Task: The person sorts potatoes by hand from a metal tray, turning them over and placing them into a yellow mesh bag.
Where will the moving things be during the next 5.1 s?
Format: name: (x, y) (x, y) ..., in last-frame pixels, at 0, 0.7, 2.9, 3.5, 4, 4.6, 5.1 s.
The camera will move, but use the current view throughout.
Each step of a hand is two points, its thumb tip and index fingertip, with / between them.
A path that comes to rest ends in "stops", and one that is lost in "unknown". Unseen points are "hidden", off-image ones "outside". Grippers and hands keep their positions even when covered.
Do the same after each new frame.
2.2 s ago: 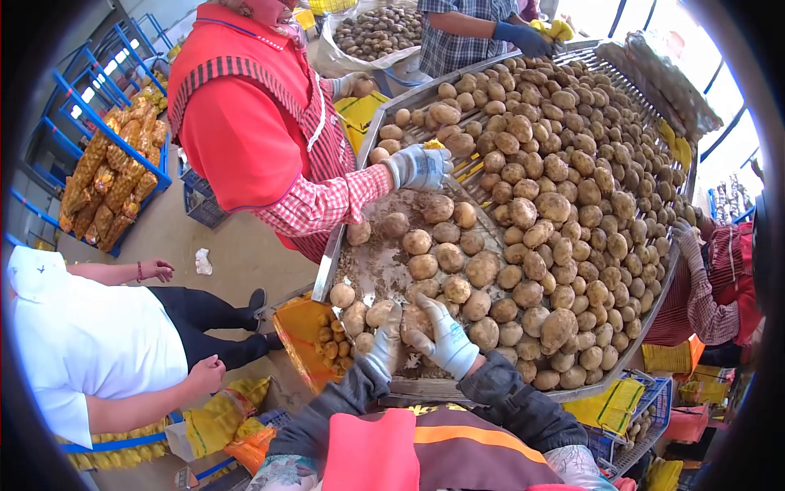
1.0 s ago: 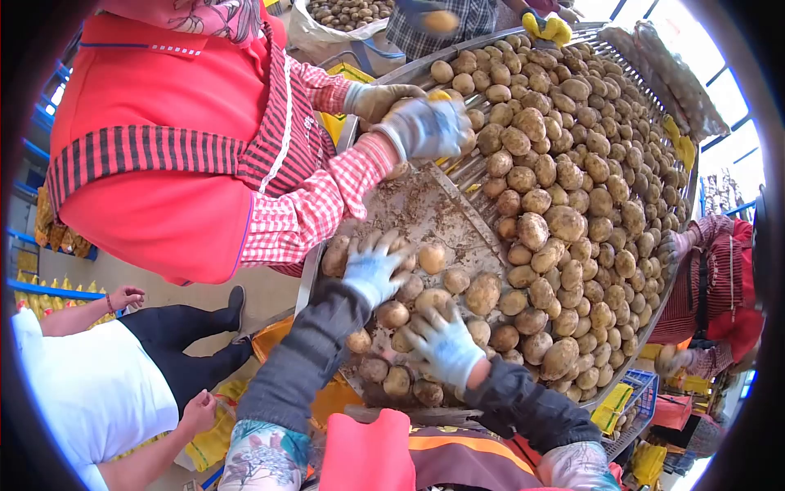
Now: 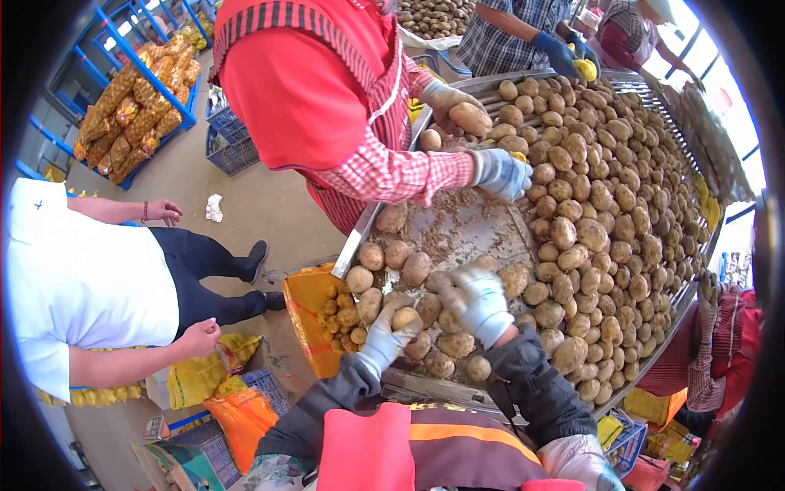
round pale potato: (406, 320) (495, 363) (628, 485) hidden hidden hidden hidden
left hand: (418, 324)/(403, 303) (480, 345)/(488, 346) (526, 429)/(534, 424) (401, 369)/(401, 357) (426, 268)/(420, 235) (410, 336)/(416, 314) (420, 312)/(423, 314)
right hand: (447, 299)/(452, 281) (492, 379)/(501, 340) (616, 490)/(623, 480) (444, 379)/(441, 342) (435, 332)/(439, 304) (447, 256)/(463, 238) (455, 269)/(469, 244)

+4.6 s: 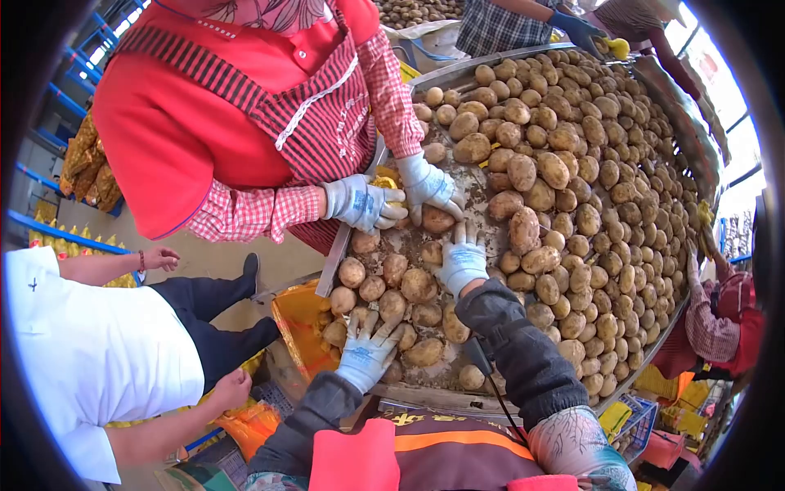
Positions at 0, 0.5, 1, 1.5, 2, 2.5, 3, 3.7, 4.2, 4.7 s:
small pale oval potato: (404, 335) (399, 346) (381, 358) (338, 365) (358, 386) (457, 421) (520, 401) (577, 437) (571, 438) (562, 436)
smooth tan potato: hidden (464, 240) (434, 258) (344, 333) (366, 356) (478, 397) (533, 419) (563, 458) (558, 462) (550, 460)
left hand: (399, 351)/(402, 327) (404, 329)/(409, 328) (379, 330)/(396, 336) (323, 324)/(354, 327) (348, 337)/(380, 348) (467, 378)/(488, 396) (533, 378)/(536, 372) (588, 428)/(586, 416) (579, 422)/(575, 422) (567, 422)/(563, 419)
right hand: (431, 263)/(447, 241) (438, 279)/(451, 251) (428, 275)/(427, 251) (381, 309)/(377, 287) (378, 351)/(372, 336) (501, 352)/(493, 353) (564, 393)/(540, 390) (590, 439)/(573, 432) (588, 441)/(568, 437) (580, 440)/(561, 434)

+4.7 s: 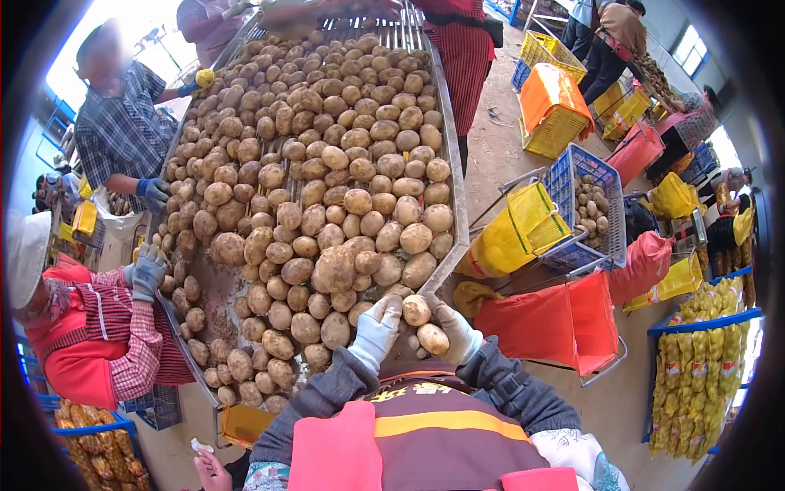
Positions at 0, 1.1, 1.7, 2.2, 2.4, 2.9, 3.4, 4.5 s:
left hand: (398, 299)/(407, 297) (285, 394)/(269, 379) (229, 356)/(210, 344) (249, 378)/(235, 365) (253, 390)/(241, 381) (234, 401)/(237, 394) (225, 407)/(208, 401) (205, 402)/(226, 382)
right hand: (436, 293)/(408, 312) (302, 350)/(272, 323) (266, 376)/(247, 362) (253, 376)/(237, 361) (235, 313)/(223, 304) (214, 366)/(206, 355) (213, 375)/(194, 357) (214, 334)/(216, 358)

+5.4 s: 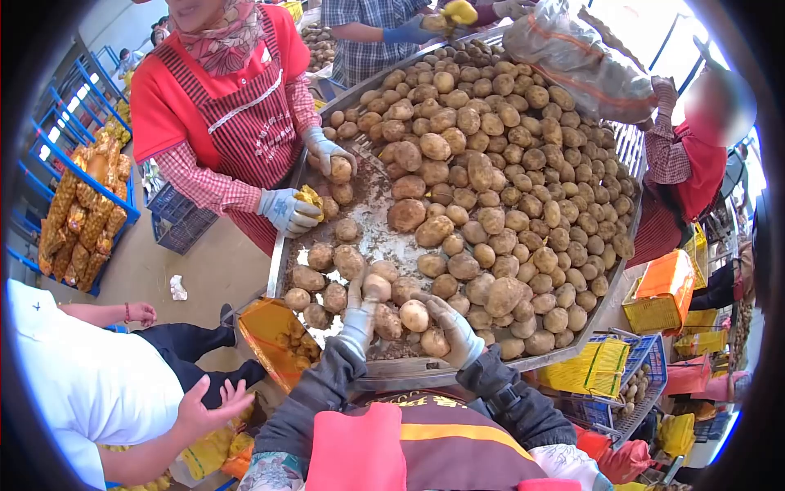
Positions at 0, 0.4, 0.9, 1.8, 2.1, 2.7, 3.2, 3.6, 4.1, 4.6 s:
smooth pinkish potato: (415, 315) (438, 334) (431, 328) (415, 313) (439, 324) (511, 358) (562, 379) hidden hidden hidden
small smooth pale potato: (377, 288) (395, 309) (394, 314) (393, 323) (419, 329) (460, 337) (574, 356) hidden hidden hidden
left hand: (374, 284)/(375, 274) (378, 289)/(403, 293) (422, 322)/(430, 311) (419, 325)/(408, 299) (440, 334)/(437, 308) (481, 344)/(471, 318) (546, 347)/(552, 340) (530, 384)/(533, 372) (421, 364)/(424, 333) (346, 362)/(340, 353)
right hand: (427, 320)/(416, 301) (444, 293)/(428, 305) (452, 282)/(434, 286) (424, 304)/(418, 290) (450, 308)/(433, 298) (487, 314)/(469, 318) (591, 358)/(572, 346) (602, 454)/(595, 454) (440, 310)/(447, 263) (339, 337)/(334, 303)

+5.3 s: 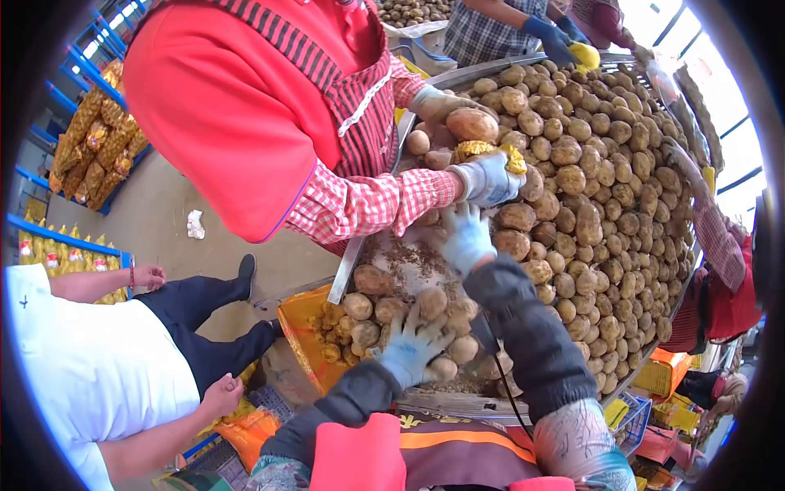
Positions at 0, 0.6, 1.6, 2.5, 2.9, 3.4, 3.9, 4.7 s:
muddy brown oval potato: (374, 280) (374, 280) (374, 280) (374, 280) (374, 280) (365, 308) hidden hidden
round light brown potato: (357, 306) (357, 306) (357, 306) (357, 306) (357, 306) (341, 328) hidden hidden
left hand: (440, 372)/(452, 333) (415, 378)/(419, 360) (419, 335)/(411, 299) (439, 331)/(425, 301) (410, 380)/(398, 347) (443, 376)/(453, 363) (390, 365)/(391, 346) (458, 394)/(464, 341)
right hand: (430, 236)/(442, 204) (470, 368)/(463, 338) (440, 354)/(439, 328) (445, 353)/(449, 319) (410, 356)/(402, 319) (375, 344)/(363, 314) (426, 373)/(425, 340) (531, 328)/(543, 306)

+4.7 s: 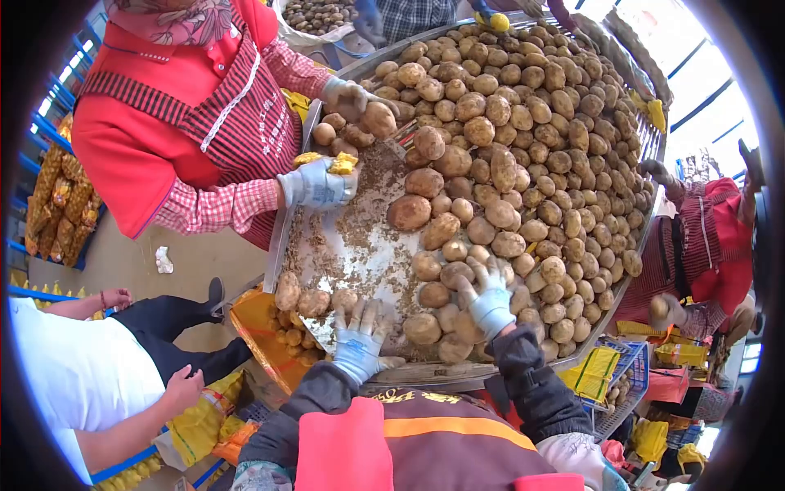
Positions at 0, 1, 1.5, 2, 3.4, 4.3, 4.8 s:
large round reddish potato: hidden hidden (421, 310) (426, 337) (429, 324) hidden hidden
left hand: (399, 363)/(389, 308) (372, 272)/(364, 255) (447, 332)/(405, 275) (448, 365)/(428, 305) (405, 297)/(431, 292) (477, 387)/(490, 373) (384, 341)/(377, 298)
right hand: (457, 283)/(470, 259) (434, 296)/(434, 265) (424, 338)/(433, 294) (431, 341)/(432, 315) (446, 314)/(438, 296) (572, 349)/(590, 328) (392, 335)/(391, 293)

